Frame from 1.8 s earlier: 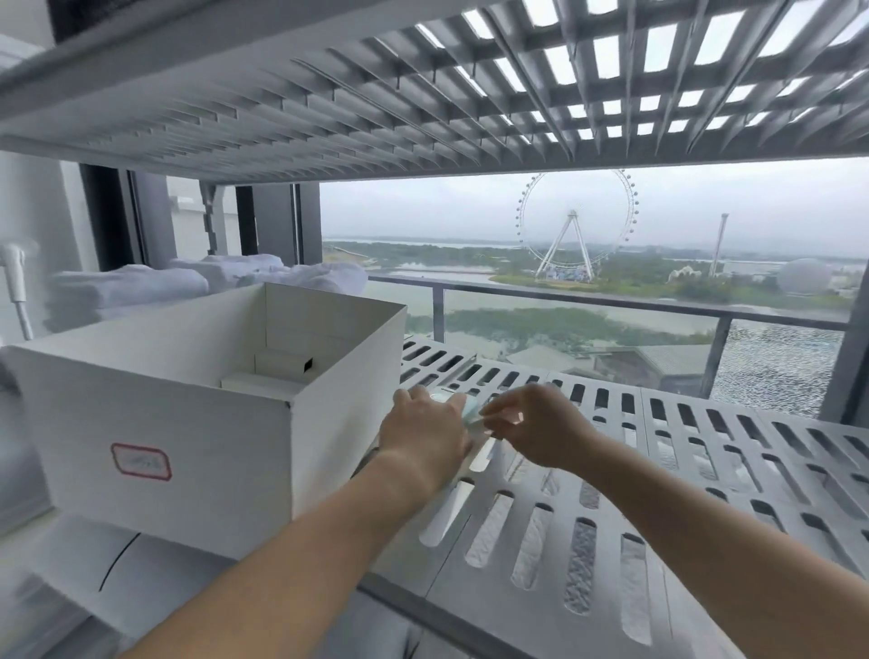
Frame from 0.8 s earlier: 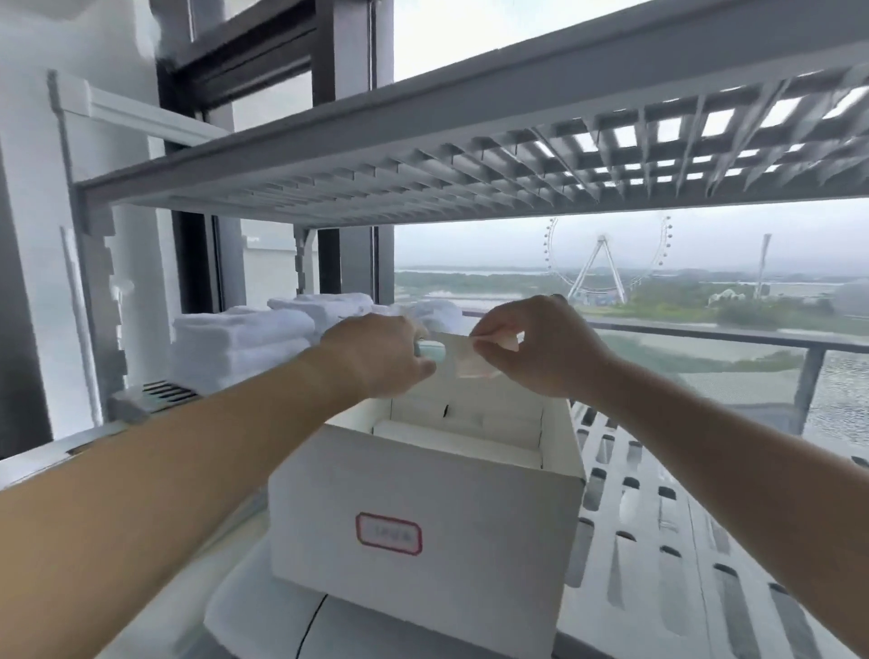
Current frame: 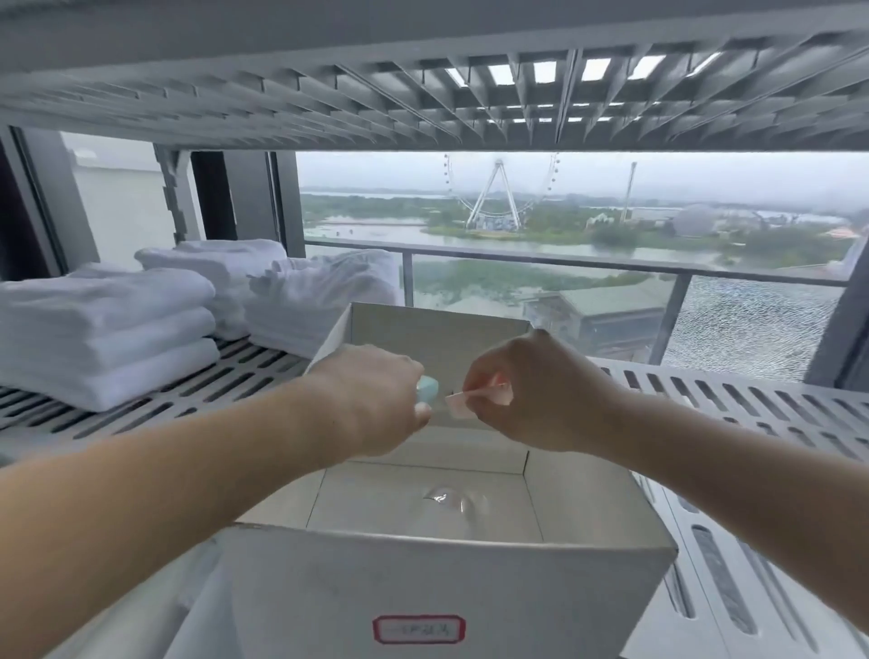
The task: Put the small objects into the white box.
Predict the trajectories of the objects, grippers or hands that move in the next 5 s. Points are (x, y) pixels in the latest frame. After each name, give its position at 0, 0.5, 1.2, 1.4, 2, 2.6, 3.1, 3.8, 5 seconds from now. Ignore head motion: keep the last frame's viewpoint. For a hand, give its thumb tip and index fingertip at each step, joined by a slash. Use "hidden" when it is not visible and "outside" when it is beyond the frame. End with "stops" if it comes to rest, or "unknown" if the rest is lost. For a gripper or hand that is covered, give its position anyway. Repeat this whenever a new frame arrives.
mint green case: (424, 390) (388, 464) (356, 516) (362, 537) (316, 571) stops
small pink-white sachet: (472, 401) (462, 425) (457, 442) (455, 446) (434, 483) (433, 541) (436, 532) (441, 560) (441, 557)
white bottle with silver cap: (445, 516) (445, 516) (445, 516) (445, 516) (445, 516) (445, 516) (445, 516) (473, 560) (486, 543)
left hand: (431, 398)/(409, 394) (418, 523)/(407, 445) (343, 566)/(403, 470) (382, 522)/(403, 454) (369, 458)/(399, 413) (375, 536)/(465, 515) (407, 562)/(444, 512) (420, 544)/(498, 518) (415, 555)/(490, 514)
right hand: (472, 390)/(464, 399) (468, 408)/(459, 423) (454, 424)/(455, 432) (447, 431)/(451, 436) (435, 490)/(433, 476) (477, 473)/(482, 450) (471, 417)/(448, 385) (473, 403)/(453, 377) (475, 395)/(456, 369)

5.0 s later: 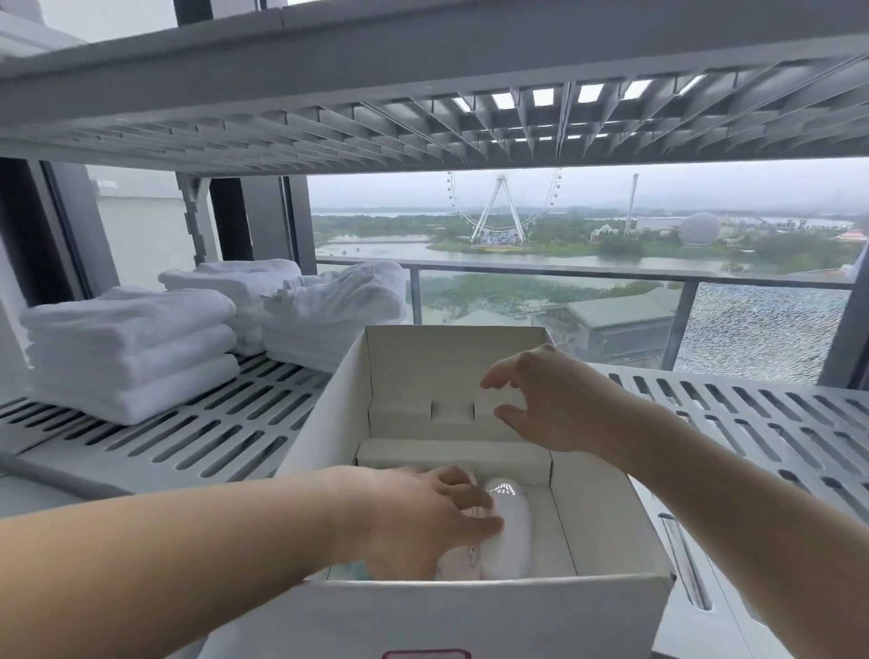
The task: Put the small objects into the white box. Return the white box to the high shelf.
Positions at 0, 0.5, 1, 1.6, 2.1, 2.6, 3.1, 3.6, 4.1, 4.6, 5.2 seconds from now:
white cardboard box with red label: (455, 510) (455, 510) (455, 510) (455, 510) (454, 527) (447, 510) (442, 519) (139, 634) outside outside outside
small pink-white sachet: (462, 553) (466, 551) (450, 513) hidden hidden hidden hidden hidden hidden hidden hidden
left hand: (437, 551)/(507, 512) (442, 541)/(520, 505) (440, 467)/(484, 455) (449, 483)/(472, 486) (452, 658)/(433, 567) (443, 626)/(449, 525) outside/(374, 627) outside unknown
right hand: (489, 397)/(470, 373) (493, 399)/(475, 377) (486, 412)/(476, 398) (505, 483)/(483, 469) (491, 601)/(496, 565) (507, 636)/(513, 556) outside/(483, 642) outside unknown

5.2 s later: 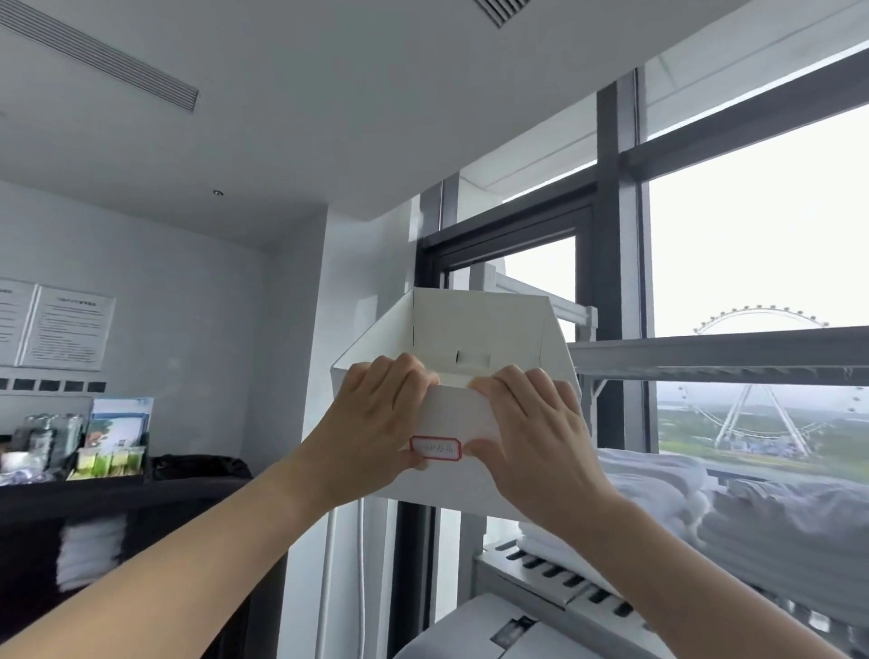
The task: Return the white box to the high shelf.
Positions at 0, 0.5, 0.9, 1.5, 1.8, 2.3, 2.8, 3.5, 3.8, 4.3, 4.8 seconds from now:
white cardboard box with red label: (455, 405) (451, 355) (480, 338) (506, 321) (514, 317) (525, 311) (525, 299) (536, 307) stops
left hand: (423, 470)/(421, 386) (429, 411)/(420, 339) (470, 387)/(455, 318) (497, 357)/(480, 288) (503, 346)/(493, 296) (506, 325)/(505, 289) (516, 327)/(510, 289) (528, 352)/(522, 319) (531, 354)/(525, 320) (530, 356)/(527, 322) (531, 362)/(527, 323)
right hand: (469, 451)/(477, 391) (464, 398)/(464, 345) (496, 372)/(493, 315) (520, 335)/(508, 290) (538, 333)/(516, 292) (531, 329)/(527, 297) (527, 316)/(527, 281) (541, 330)/(539, 301) (542, 334)/(542, 306) stops

